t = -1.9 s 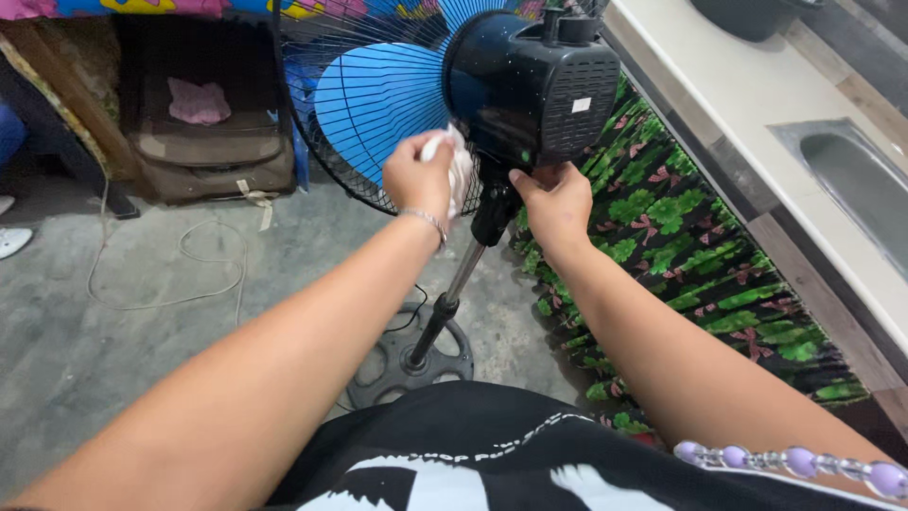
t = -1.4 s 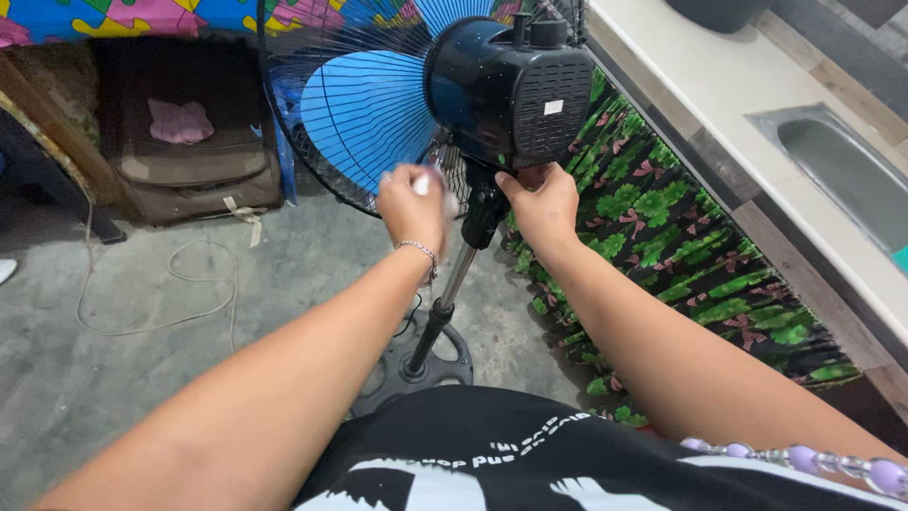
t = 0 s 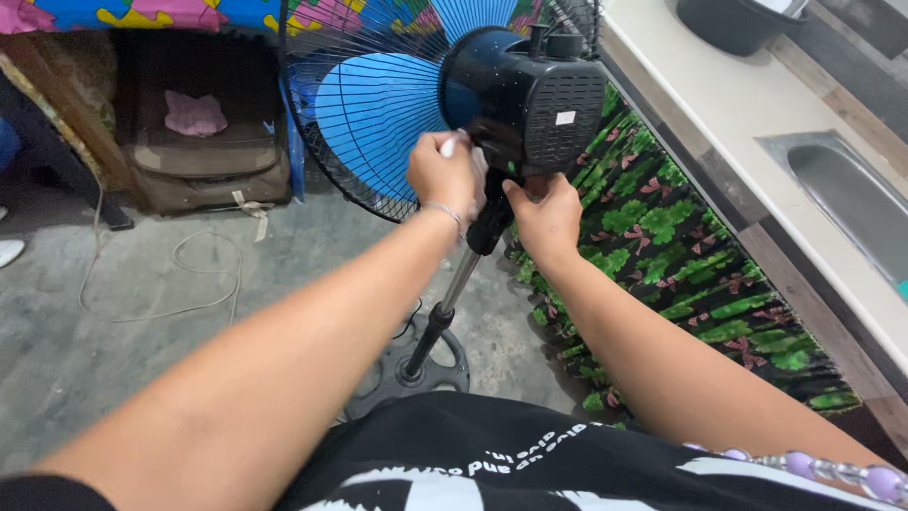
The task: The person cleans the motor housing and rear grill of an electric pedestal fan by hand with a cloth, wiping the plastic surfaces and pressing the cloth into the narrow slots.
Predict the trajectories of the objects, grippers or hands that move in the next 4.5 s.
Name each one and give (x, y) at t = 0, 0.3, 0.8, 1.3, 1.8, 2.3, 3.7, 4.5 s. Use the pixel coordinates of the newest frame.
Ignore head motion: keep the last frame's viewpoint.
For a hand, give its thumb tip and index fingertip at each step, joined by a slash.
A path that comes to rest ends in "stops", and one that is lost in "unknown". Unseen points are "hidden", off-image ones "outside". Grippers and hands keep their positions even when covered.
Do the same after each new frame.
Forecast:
white cloth: (470, 168) (518, 198) (531, 225) (555, 251) (548, 139) (547, 123) (554, 203) (513, 234)
black pedestal fan with blue blades: (514, 108) (519, 104) (525, 111) (525, 111) (518, 115) (522, 111) (534, 124) (531, 130)
left hand: (464, 134)/(458, 141) (505, 177)/(498, 173) (524, 170)/(521, 167) (518, 152)/(513, 118) (533, 169)/(533, 61) (527, 166)/(545, 61) (524, 188)/(533, 74) (531, 183)/(531, 77)
right hand: (508, 185)/(530, 183) (515, 187)/(531, 177) (559, 181)/(535, 180) (586, 198)/(579, 188) (543, 131)/(562, 119) (543, 109)/(564, 105) (609, 136)/(620, 136) (558, 167)/(564, 160)

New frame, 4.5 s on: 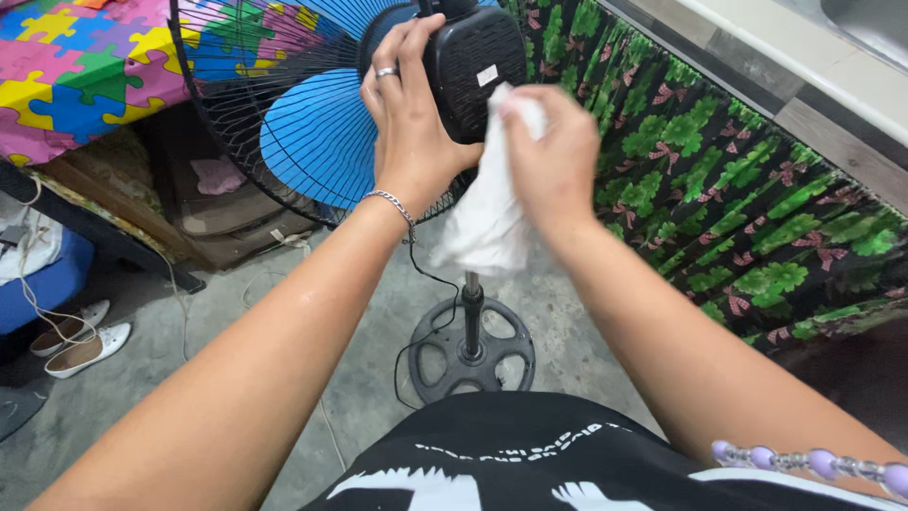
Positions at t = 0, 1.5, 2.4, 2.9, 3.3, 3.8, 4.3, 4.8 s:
white cloth: (490, 199) (562, 58) (527, 18) (532, 11) (536, 43) (542, 52) (544, 31) (543, 66)
black pedestal fan with blue blades: (461, 78) (482, 78) (473, 41) (478, 42) (477, 50) stops
left hand: (493, 135)/(434, 16) outside outside outside outside outside stops
right hand: (515, 106)/(521, 94) outside outside outside outside outside outside outside

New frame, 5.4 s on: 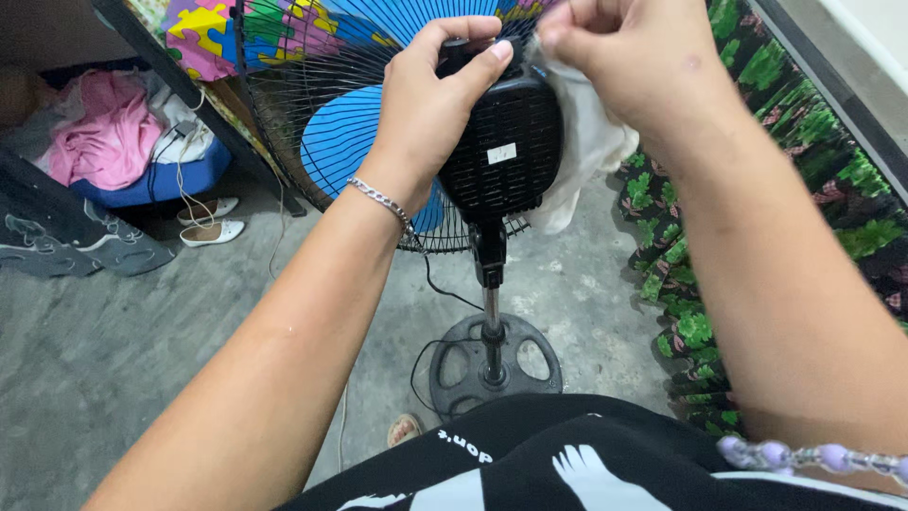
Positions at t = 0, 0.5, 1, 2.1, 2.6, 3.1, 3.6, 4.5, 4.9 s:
white cloth: (585, 139) (577, 137) (554, 157) (564, 191) (629, 191) (634, 197) (648, 190) (592, 74) (518, 27)
black pedestal fan with blue blades: (494, 133) (499, 133) (485, 132) (483, 131) (493, 116) (493, 116) (493, 116) (493, 116) (457, 80)
left hand: (505, 53)/(496, 32) (505, 54)/(498, 32) (494, 60)/(439, 25) (491, 67)/(437, 38) (517, 58)/(517, 64) (620, 153)/(595, 132) (689, 90)/(659, 132) (458, 39)/(443, 25) (517, 141)/(470, 38)
right hand: (533, 40)/(539, 29) (523, 31)/(520, 30) (546, 80)/(528, 58) (540, 96)/(536, 95) (620, 127)/(601, 113) (634, 120)/(613, 119) (690, 131)/(651, 116) outside (496, 25)/(498, 18)

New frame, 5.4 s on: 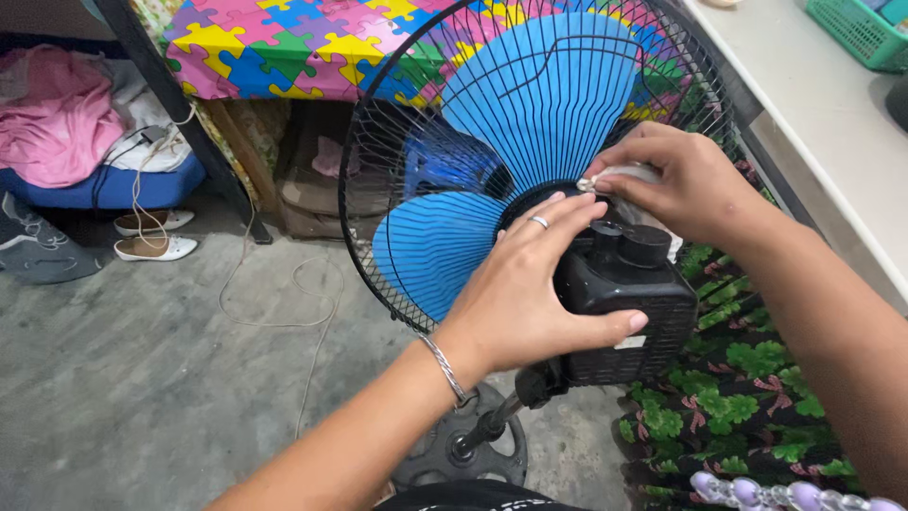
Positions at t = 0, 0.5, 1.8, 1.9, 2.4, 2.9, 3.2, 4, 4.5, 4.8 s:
white cloth: (627, 185) (636, 194) (617, 201) (616, 202) (600, 379) (537, 159) (487, 261) (491, 259) (478, 279) (506, 263)
black pedestal fan with blue blades: (596, 284) (591, 285) (616, 300) (618, 299) (626, 304) (630, 302) (618, 295) (602, 294) (604, 297) (609, 298)
left hand: (635, 330)/(593, 207) (628, 326)/(588, 206) (615, 320)/(598, 208) (615, 319)/(598, 207) (608, 306)/(585, 179) (549, 28)/(532, 35) (529, 171)/(490, 155) (523, 199)/(528, 187) (561, 167)/(566, 158) (524, 200)/(524, 189)
right hand: (594, 183)/(591, 172) (606, 188)/(605, 180) (632, 226)/(624, 223) (629, 201)/(619, 196) (655, 269)/(639, 266) (620, 35)/(588, 28) (643, 191)/(625, 190) (624, 201)/(616, 208) (614, 207)/(611, 215) (618, 210)/(606, 218)

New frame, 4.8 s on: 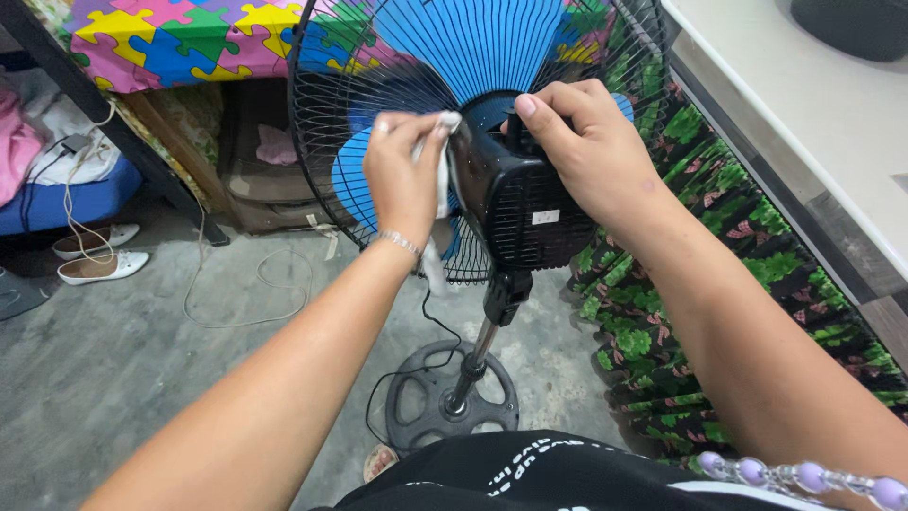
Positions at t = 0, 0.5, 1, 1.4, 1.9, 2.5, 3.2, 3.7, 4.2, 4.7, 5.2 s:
white cloth: (441, 192) (444, 191) (439, 195) (449, 122) (462, 159) (453, 176) (477, 136) (533, 166) (467, 244) (470, 236) (449, 184)
left hand: (448, 126)/(446, 116) (440, 140)/(436, 128) (440, 137)/(431, 127) (462, 99)/(454, 96) (472, 138)/(460, 139) (479, 152)/(473, 149) (482, 135)/(488, 121) (508, 174)/(517, 158) (458, 150)/(461, 153) (465, 154)/(464, 152) (466, 98)/(465, 97)
right hand: (522, 107)/(519, 125) (520, 110)/(517, 126) (526, 109)/(520, 106) (536, 97)/(554, 50) (567, 89)/(556, 71) (578, 88)/(564, 61) (572, 91)/(566, 65) (577, 90)/(570, 63) (573, 93)/(565, 64) (574, 88)/(566, 67) (579, 93)/(569, 78)

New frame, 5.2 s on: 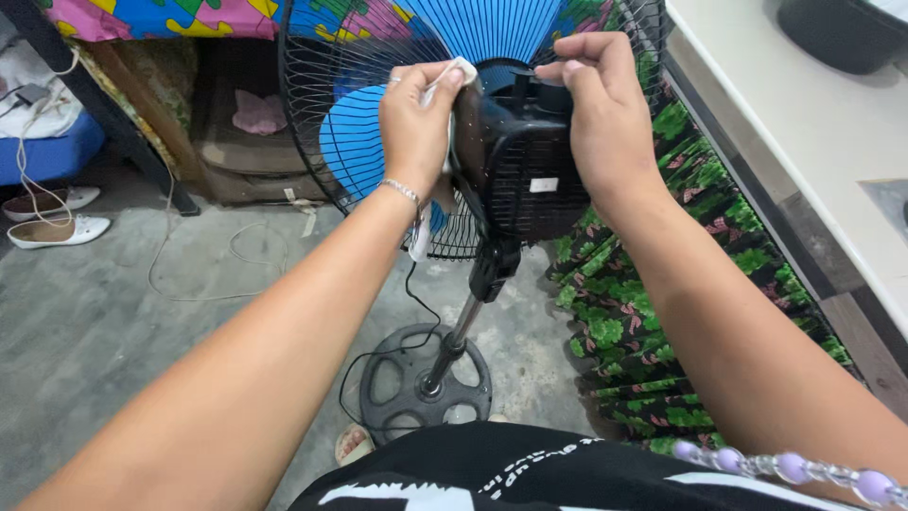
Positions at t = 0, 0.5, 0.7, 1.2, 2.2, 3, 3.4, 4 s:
white cloth: (444, 156) (458, 165) (457, 258) (398, 237) (389, 228) stops
left hand: (466, 68)/(464, 69) (457, 119)/(447, 127) (472, 212)/(475, 206) (465, 134)/(456, 158) (475, 135)/(449, 160) (475, 128)/(452, 152) (478, 129)/(448, 150) (484, 125)/(447, 152)

